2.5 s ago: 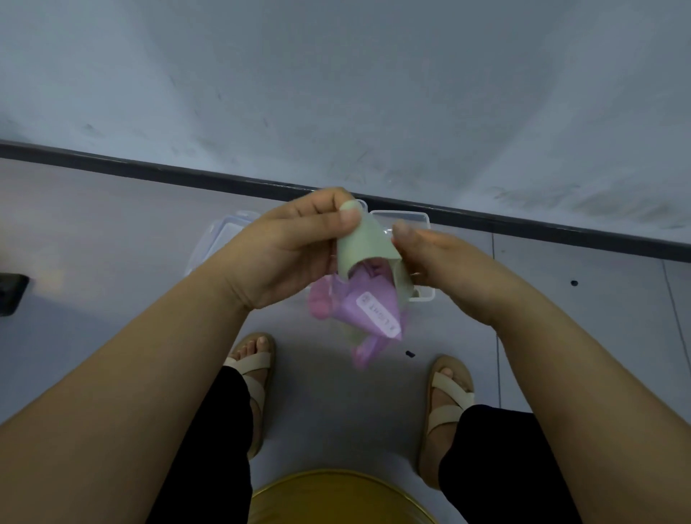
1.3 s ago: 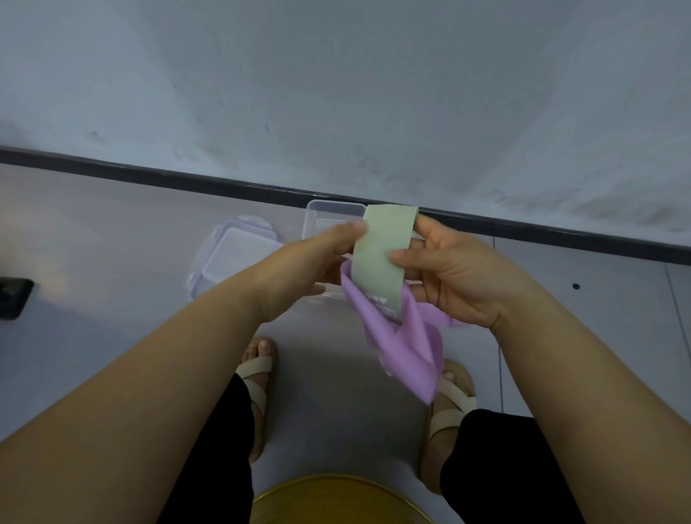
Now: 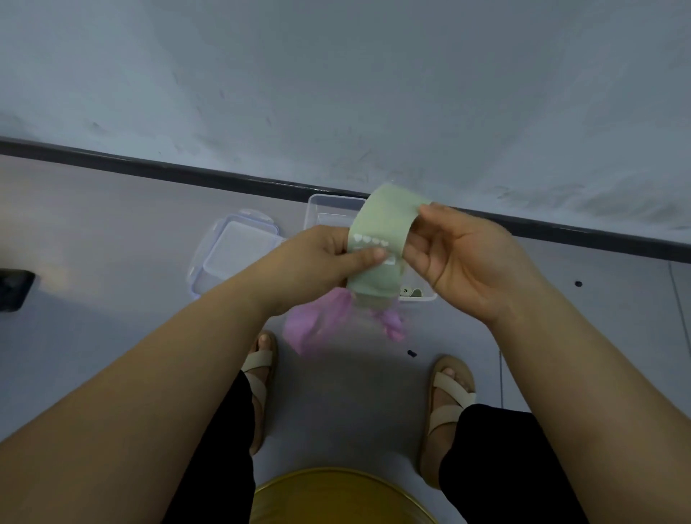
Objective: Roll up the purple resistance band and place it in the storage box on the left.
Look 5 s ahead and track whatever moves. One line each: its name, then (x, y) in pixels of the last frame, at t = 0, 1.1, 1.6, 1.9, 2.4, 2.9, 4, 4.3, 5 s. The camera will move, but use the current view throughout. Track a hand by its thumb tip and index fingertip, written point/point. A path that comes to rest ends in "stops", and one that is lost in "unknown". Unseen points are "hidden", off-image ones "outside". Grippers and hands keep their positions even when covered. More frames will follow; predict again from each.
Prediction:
light green resistance band: (381, 238) (369, 252) (340, 244) (304, 224) (310, 222) (320, 206) (306, 220) (303, 207) (308, 205)
purple resistance band: hidden (366, 345) (364, 304) (360, 277) (368, 276) (367, 271) (399, 252) (396, 229) (329, 252)
left hand: (391, 256)/(394, 259) (371, 248)/(374, 271) (330, 216)/(346, 224) (282, 205)/(293, 212) (283, 202)/(299, 205) (300, 194)/(320, 194) (280, 197)/(294, 197) (276, 195)/(287, 188) (281, 191)/(299, 188)
right hand: (410, 207)/(384, 200) (395, 220)/(376, 231) (361, 295)/(358, 273) (375, 238)/(373, 242) (374, 236)/(379, 233) (381, 210)/(369, 234) (411, 200)/(423, 190) (436, 185)/(444, 182) (376, 235)/(384, 267)

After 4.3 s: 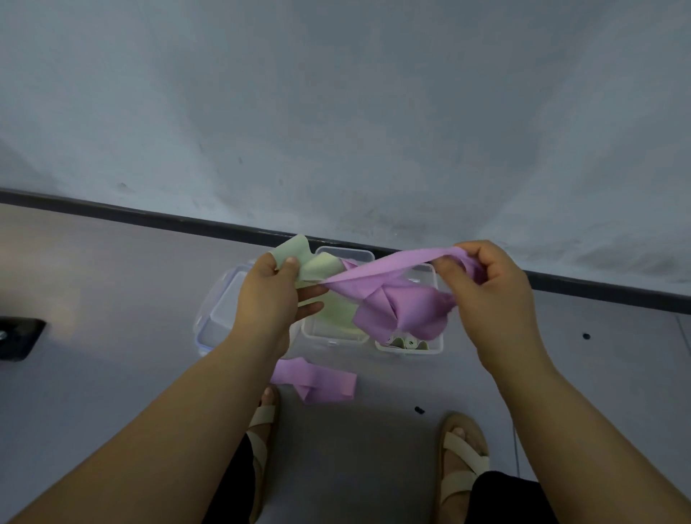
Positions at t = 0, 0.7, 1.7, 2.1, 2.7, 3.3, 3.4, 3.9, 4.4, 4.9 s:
light green resistance band: (313, 268) (318, 267) (311, 290) (332, 328) (344, 342) (340, 337) (341, 334) (363, 321) (344, 321) (330, 323)
purple resistance band: (402, 294) (337, 311) (402, 299) (393, 332) (406, 320) (376, 328) (377, 331) (406, 307) (429, 288) (476, 258)
pinkish-purple resistance band: hidden hidden hidden hidden hidden (370, 281) (378, 286) (372, 296) (383, 292) (386, 307)
left hand: (288, 258)/(299, 251) (294, 254)/(310, 251) (276, 259)/(288, 255) (356, 294)/(313, 280) (390, 305)/(371, 268) (360, 290)/(361, 302) (358, 289)/(360, 303) (376, 345)/(363, 312) (333, 311)/(318, 333) (326, 278)/(339, 287)
right hand: (438, 254)/(444, 253) (383, 304)/(391, 330) (437, 273)/(433, 275) (434, 260)/(426, 266) (445, 255)/(421, 253) (364, 310)/(384, 309) (363, 318)/(374, 320) (408, 274)/(405, 284) (446, 256)/(430, 262) (493, 244)/(482, 250)

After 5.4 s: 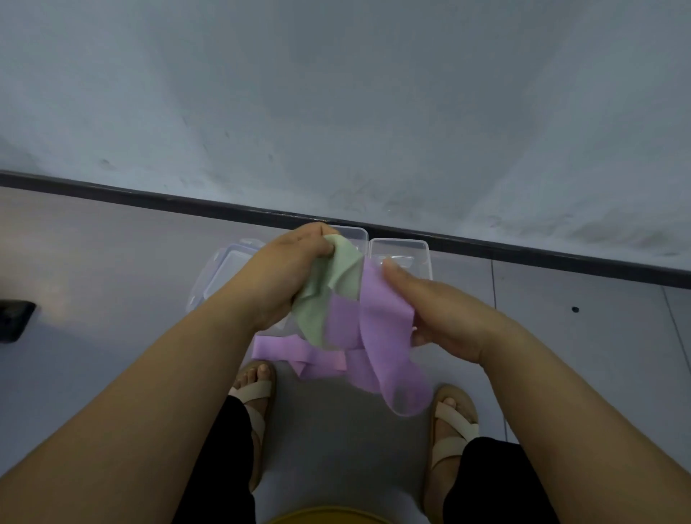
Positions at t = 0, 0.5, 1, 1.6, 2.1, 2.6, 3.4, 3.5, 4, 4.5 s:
light green resistance band: (326, 286) (293, 319) (301, 312) (301, 310) (285, 329) (270, 329) (331, 307) (296, 305) (317, 298) (367, 285)
purple resistance band: (387, 330) (367, 310) (388, 318) (341, 326) (418, 240) (409, 363) (349, 423) stops
pinkish-purple resistance band: (344, 322) hidden hidden (343, 262) (330, 304) (308, 300) (420, 285) (424, 284) (384, 382) (384, 382)
left hand: (330, 252)/(341, 257) (371, 286)/(355, 297) (334, 301)/(342, 302) (323, 275)/(338, 267) (293, 264)/(293, 274) (320, 271)/(314, 281) (325, 283)/(310, 292) (321, 263)/(312, 282) (338, 278)/(331, 286) (370, 245)/(359, 233)
right hand: (379, 266)/(355, 297) (375, 283)/(363, 295) (382, 261)/(385, 270) (353, 325)/(352, 292) (444, 227)/(442, 220) (386, 321)/(386, 336) (426, 235)/(427, 255) (433, 230)/(434, 255) (372, 295)/(369, 282) (392, 242)/(387, 252)

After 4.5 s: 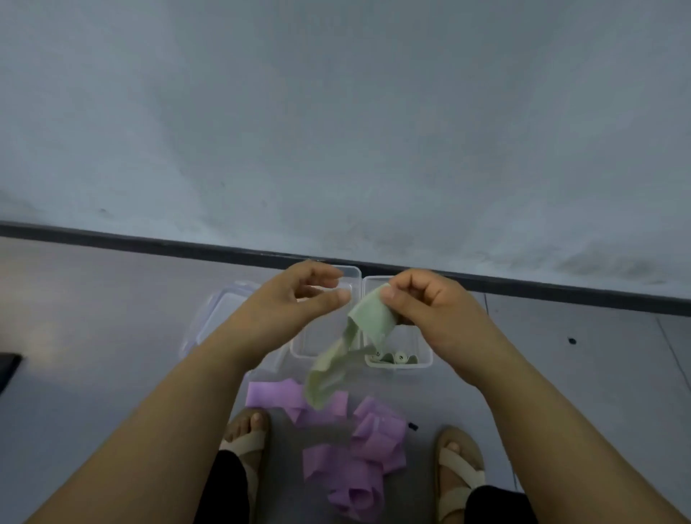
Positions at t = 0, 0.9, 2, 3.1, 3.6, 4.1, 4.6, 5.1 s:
light green resistance band: (356, 333) (372, 313) (378, 310) (373, 323) (379, 311) (367, 318) (380, 319) (377, 311)
left hand: (358, 293)/(347, 281) (377, 284)/(383, 277) (375, 281)/(378, 274) (373, 289)/(377, 277) (375, 292)/(379, 276) (374, 290)/(375, 274) (374, 286)/(376, 268) (375, 286)/(379, 273)
right hand: (379, 289)/(375, 299) (384, 279)/(379, 275) (397, 282)/(380, 274) (381, 286)/(381, 272) (382, 290)/(382, 274) (379, 291)/(380, 267) (382, 279)/(379, 270) (383, 286)/(383, 268)

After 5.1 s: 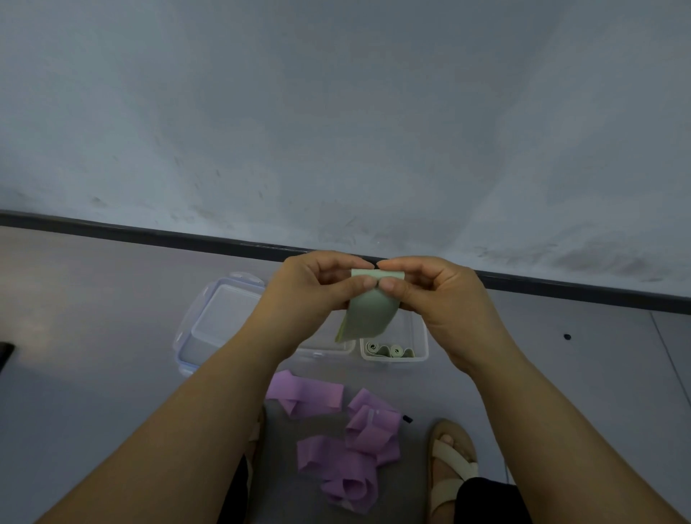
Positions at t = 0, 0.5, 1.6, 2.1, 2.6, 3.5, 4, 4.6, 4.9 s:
light green resistance band: (373, 305) (367, 315) (370, 306) (380, 311) (370, 307) (373, 307) (370, 310) (374, 311) (362, 329)
left hand: (372, 280)/(376, 267) (371, 283)/(375, 268) (372, 285)/(377, 265) (377, 289)/(379, 261) (372, 288)/(374, 266) (375, 274)/(379, 273) (377, 293)/(379, 268) (375, 280)/(374, 272) (377, 322)/(383, 312)
right hand: (379, 279)/(380, 261) (382, 265)/(374, 265) (384, 269)/(376, 260) (383, 272)/(379, 263) (376, 289)/(378, 262) (378, 283)/(378, 264) (381, 274)/(373, 264) (380, 278)/(378, 265) (377, 356)/(351, 275)

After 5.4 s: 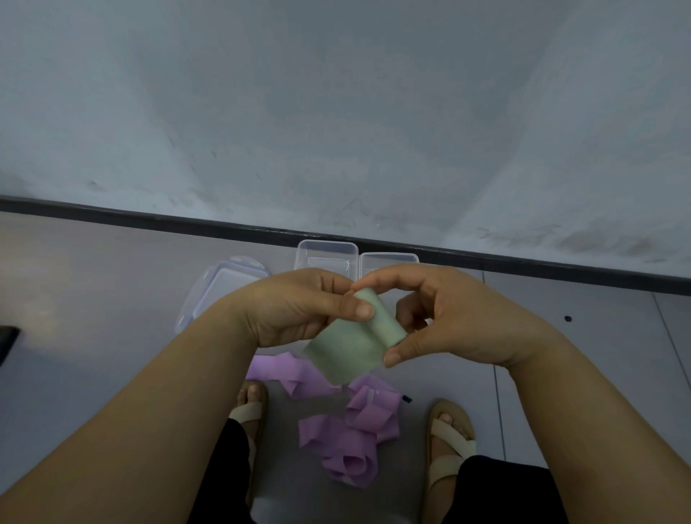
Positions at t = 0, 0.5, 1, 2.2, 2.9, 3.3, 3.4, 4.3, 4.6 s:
light green resistance band: (362, 333) (361, 330) (365, 289) (370, 277) (371, 287) (368, 282) (369, 282) (347, 301) (349, 327)
left hand: (376, 323)/(386, 325) (376, 320)/(385, 321) (373, 273)/(378, 264) (368, 269)/(369, 239) (372, 255)/(371, 254) (370, 274)/(369, 247) (371, 276)/(370, 247) (363, 298)/(373, 290) (364, 331)/(375, 323)
right hand: (379, 365)/(348, 293) (378, 366)/(347, 289) (376, 286)/(366, 254) (389, 241)/(374, 250) (376, 265)/(376, 242) (383, 248)/(369, 249) (383, 247)/(366, 256) (366, 332)/(347, 247) (366, 363)/(340, 282)

